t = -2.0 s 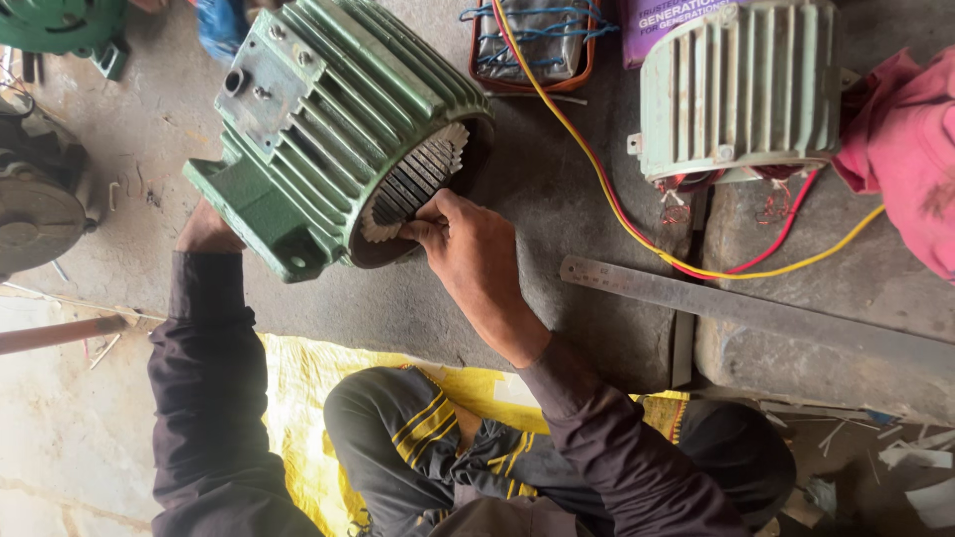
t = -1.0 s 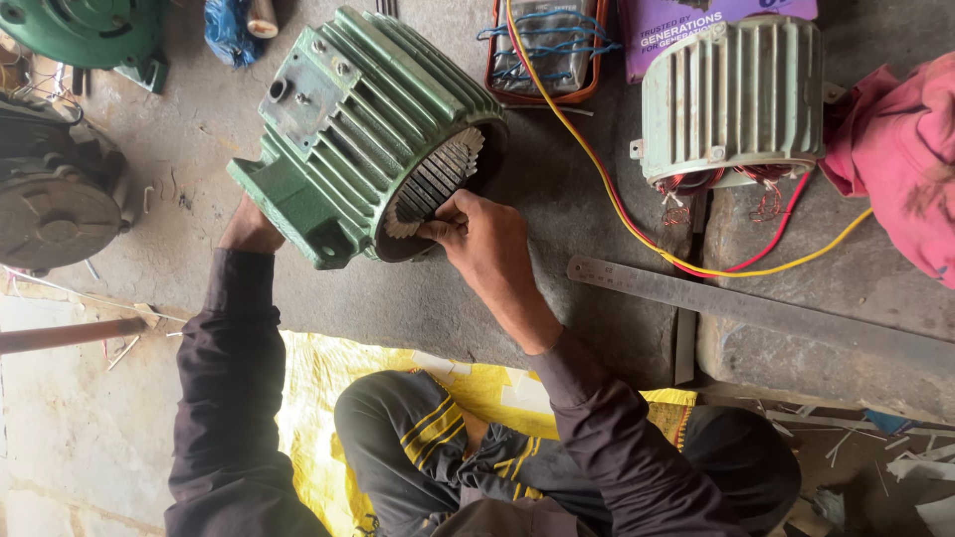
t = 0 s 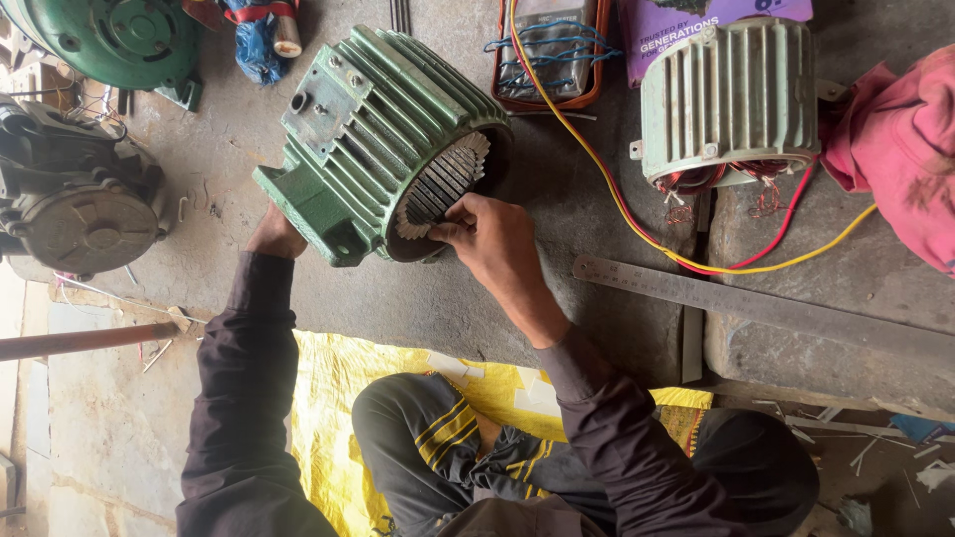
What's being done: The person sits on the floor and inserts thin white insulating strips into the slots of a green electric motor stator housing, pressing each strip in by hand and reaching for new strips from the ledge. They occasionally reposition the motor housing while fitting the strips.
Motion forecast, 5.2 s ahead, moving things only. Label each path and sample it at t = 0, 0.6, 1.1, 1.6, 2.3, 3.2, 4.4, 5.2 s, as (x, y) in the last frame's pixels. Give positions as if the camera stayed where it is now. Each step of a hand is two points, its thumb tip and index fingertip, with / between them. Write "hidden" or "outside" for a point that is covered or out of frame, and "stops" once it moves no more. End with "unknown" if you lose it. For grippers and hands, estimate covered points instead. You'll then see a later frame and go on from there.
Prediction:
green finned motor stator housing: (388, 145) (410, 151) (459, 131) (749, 58) (667, 77) (358, 216) stops
white insulating strip: hidden hidden hidden hidden hidden hidden (622, 365) (578, 408)
left hand: (326, 177)/(338, 166) (348, 198)/(358, 174) (539, 234)/(570, 201) (606, 255)/(609, 195) (602, 268)/(577, 209) (364, 47)/outside (493, 396)/(499, 383) (553, 401)/(563, 370)
right hand: (430, 230)/(446, 220) (477, 217)/(483, 207) (773, 114)/(785, 85) outside (899, 103)/(921, 38) (640, 348)/(643, 304) (611, 352)/(604, 321) (592, 425)/(583, 391)

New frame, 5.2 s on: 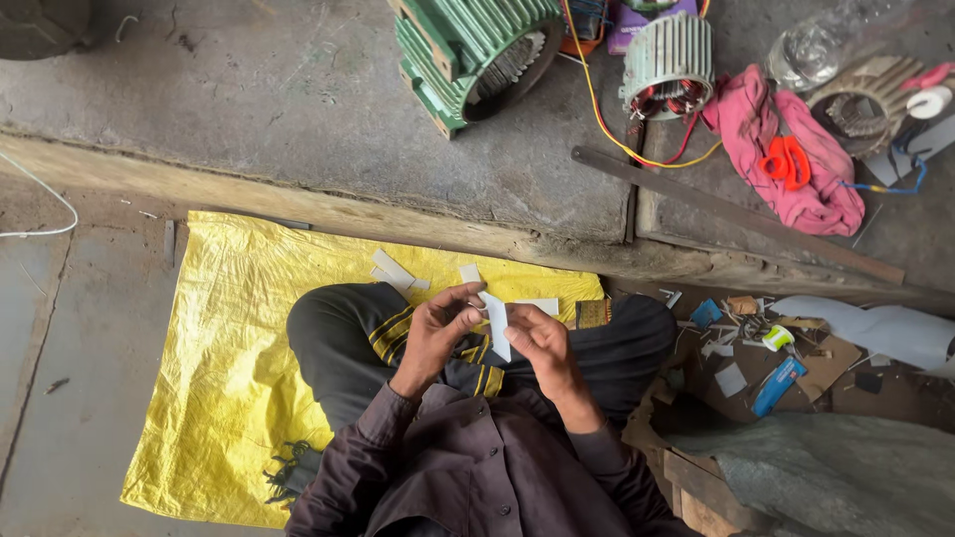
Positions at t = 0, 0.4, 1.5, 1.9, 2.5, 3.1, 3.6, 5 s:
long steel ruler: (737, 215) (737, 215) (737, 215) (747, 222) (711, 215) (705, 222) (721, 210) (720, 212)
white insulating strip: (495, 324) (468, 297) (507, 212) (519, 187) (513, 198) (511, 211) (514, 190) (520, 184)
left hand: (478, 315)/(483, 295) (460, 290)/(457, 285) (524, 181)/(524, 174) (555, 217)/(548, 190) (555, 247)/(545, 202) (552, 270)/(538, 216) (556, 247)/(543, 196) (563, 242)/(541, 183)
right hand: (508, 334)/(498, 312) (551, 294)/(548, 290) (566, 184)/(575, 159) (565, 174)/(568, 152) (548, 196)/(543, 181) (545, 204)/(545, 193) (551, 175)/(553, 169) (556, 185)/(557, 177)

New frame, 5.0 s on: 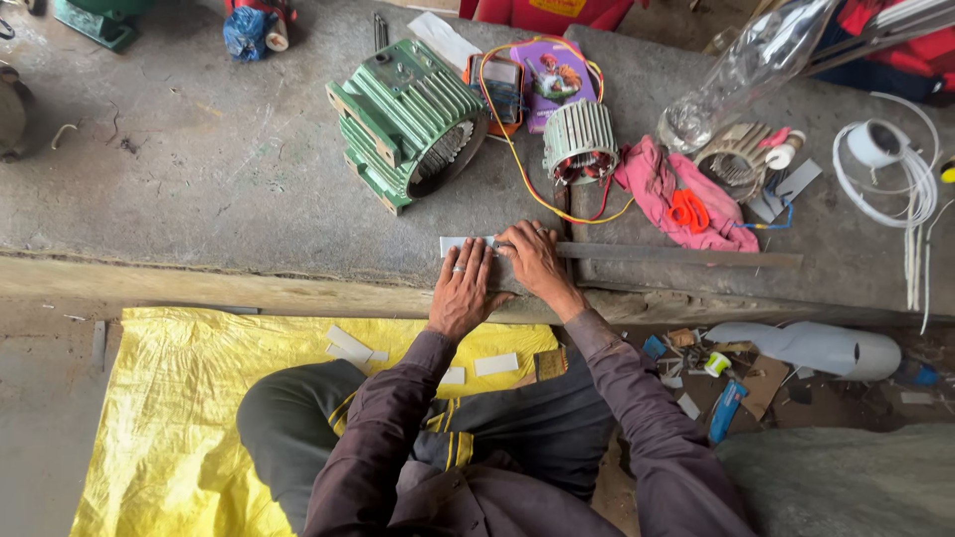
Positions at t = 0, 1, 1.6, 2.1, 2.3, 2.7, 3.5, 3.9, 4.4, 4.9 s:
white insulating strip: (467, 246) (479, 264) (481, 283) (441, 247) (430, 237) (452, 261) (463, 260) (459, 265) (462, 259) (463, 236)
left hand: (514, 296)/(486, 244) (477, 268)/(471, 261) (481, 286)/(472, 277) (470, 244)/(458, 226) (467, 252)/(459, 238) (503, 301)/(478, 264) (514, 307)/(487, 259) (507, 320)/(475, 265) (506, 313)/(475, 256) (500, 280)/(477, 232)
right hand: (500, 244)/(500, 237) (496, 279)/(502, 269) (488, 291)/(492, 280) (488, 227)/(493, 206) (485, 230)/(491, 213) (489, 251)/(490, 243) (494, 246)/(495, 237) (494, 258)/(490, 252) (495, 262)/(488, 254) (497, 217)/(494, 209)

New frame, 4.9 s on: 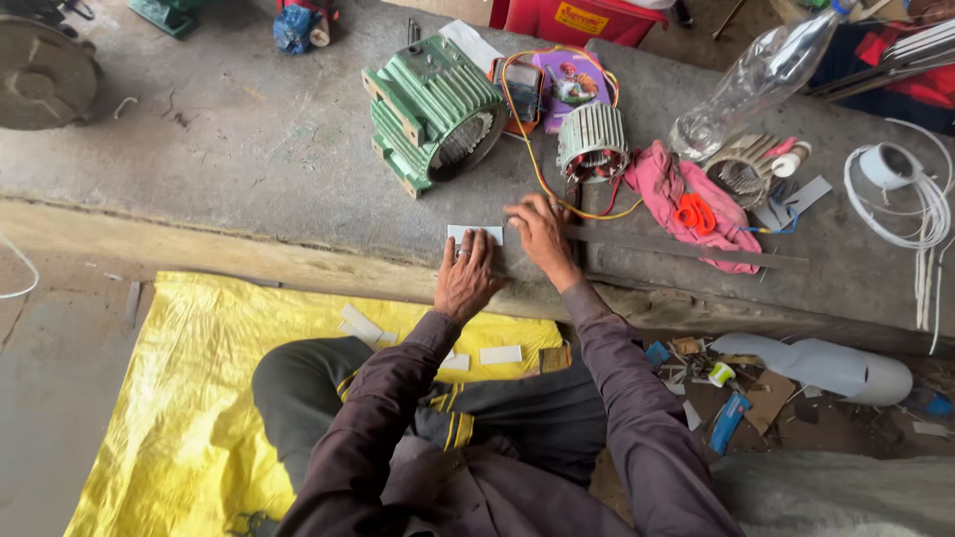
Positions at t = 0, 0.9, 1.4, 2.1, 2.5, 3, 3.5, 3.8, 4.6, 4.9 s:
white insulating strip: (476, 234) (495, 294) (487, 296) (483, 353) (476, 324) (471, 215) (472, 179) (476, 179) (491, 190) (498, 198)
left hand: (509, 279)/(489, 231) (469, 320)/(475, 309) (486, 319)/(479, 279) (465, 333)/(472, 318) (467, 331)/(470, 314) (386, 216)/(385, 203) (375, 189)/(363, 174) (380, 189)/(369, 176) (391, 189)/(380, 176) (394, 187)/(382, 176)
right hand: (510, 218)/(507, 209) (522, 274)/(522, 277) (491, 303)/(500, 299) (487, 368)/(467, 323) (470, 341)/(485, 313) (471, 221)/(476, 211) (474, 184)/(476, 179) (474, 184)/(479, 180) (475, 199)/(494, 162) (481, 204)/(510, 180)

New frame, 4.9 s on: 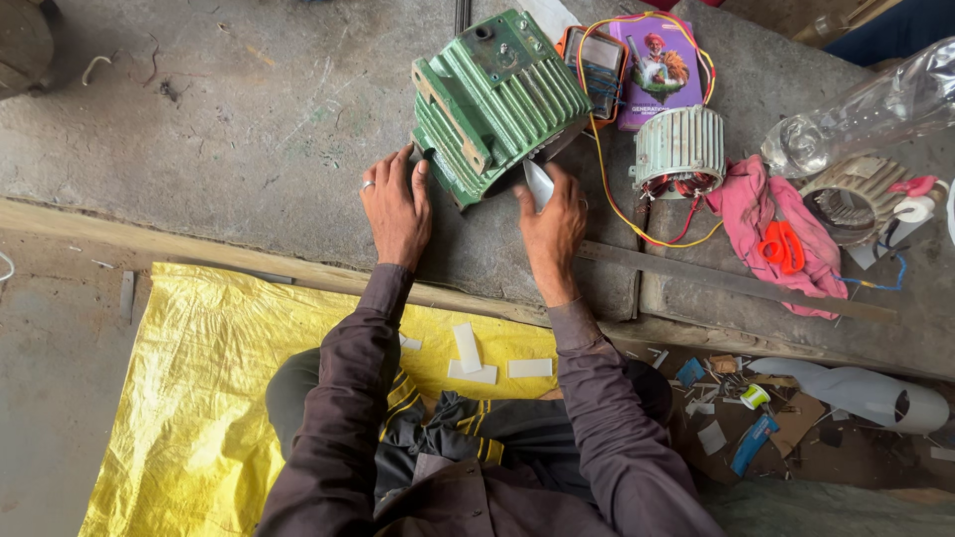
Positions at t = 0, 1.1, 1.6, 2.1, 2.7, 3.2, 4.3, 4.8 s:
green finned motor stator housing: (500, 104) (500, 104) (500, 104) (500, 104) (500, 104) (500, 104) (445, 107) (416, 109)
white insulating strip: (537, 182) (539, 174) (537, 170) (532, 165) (526, 162) (527, 160) (487, 164) (471, 167)
left hand: (423, 166)/(409, 148) (425, 165)/(413, 148) (426, 165)/(413, 148) (425, 165)/(412, 149) (421, 164)/(409, 148) (421, 165)/(409, 149) (358, 36)/(392, 59) (353, 82)/(362, 66)
right hand: (517, 188)/(554, 163) (535, 186)/(550, 173) (537, 182)/(546, 172) (539, 175)/(542, 164) (528, 167)/(533, 161) (516, 194)/(523, 164) (475, 204)/(485, 173) (460, 207)/(472, 175)

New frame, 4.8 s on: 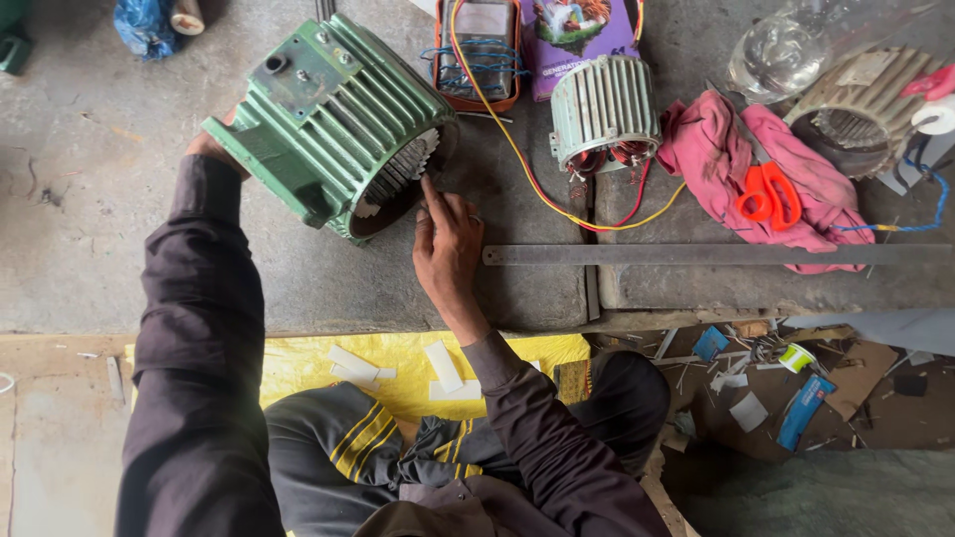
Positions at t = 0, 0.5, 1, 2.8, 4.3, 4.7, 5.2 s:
green finned motor stator housing: (337, 127) (347, 124) (353, 122) (394, 108) stops
left hand: (288, 108)/(296, 87) (312, 132)/(318, 115) (323, 133)/(331, 110) (543, 365)/(590, 398) (359, 421)/(308, 429) (339, 395)/(295, 395) (341, 399)/(298, 397)
right hand: (422, 213)/(425, 177) (426, 215)/(428, 178) (441, 211)/(446, 172) (625, 405)/(662, 408) (637, 304)/(683, 287) (644, 301)/(690, 284) (655, 314)/(709, 303)

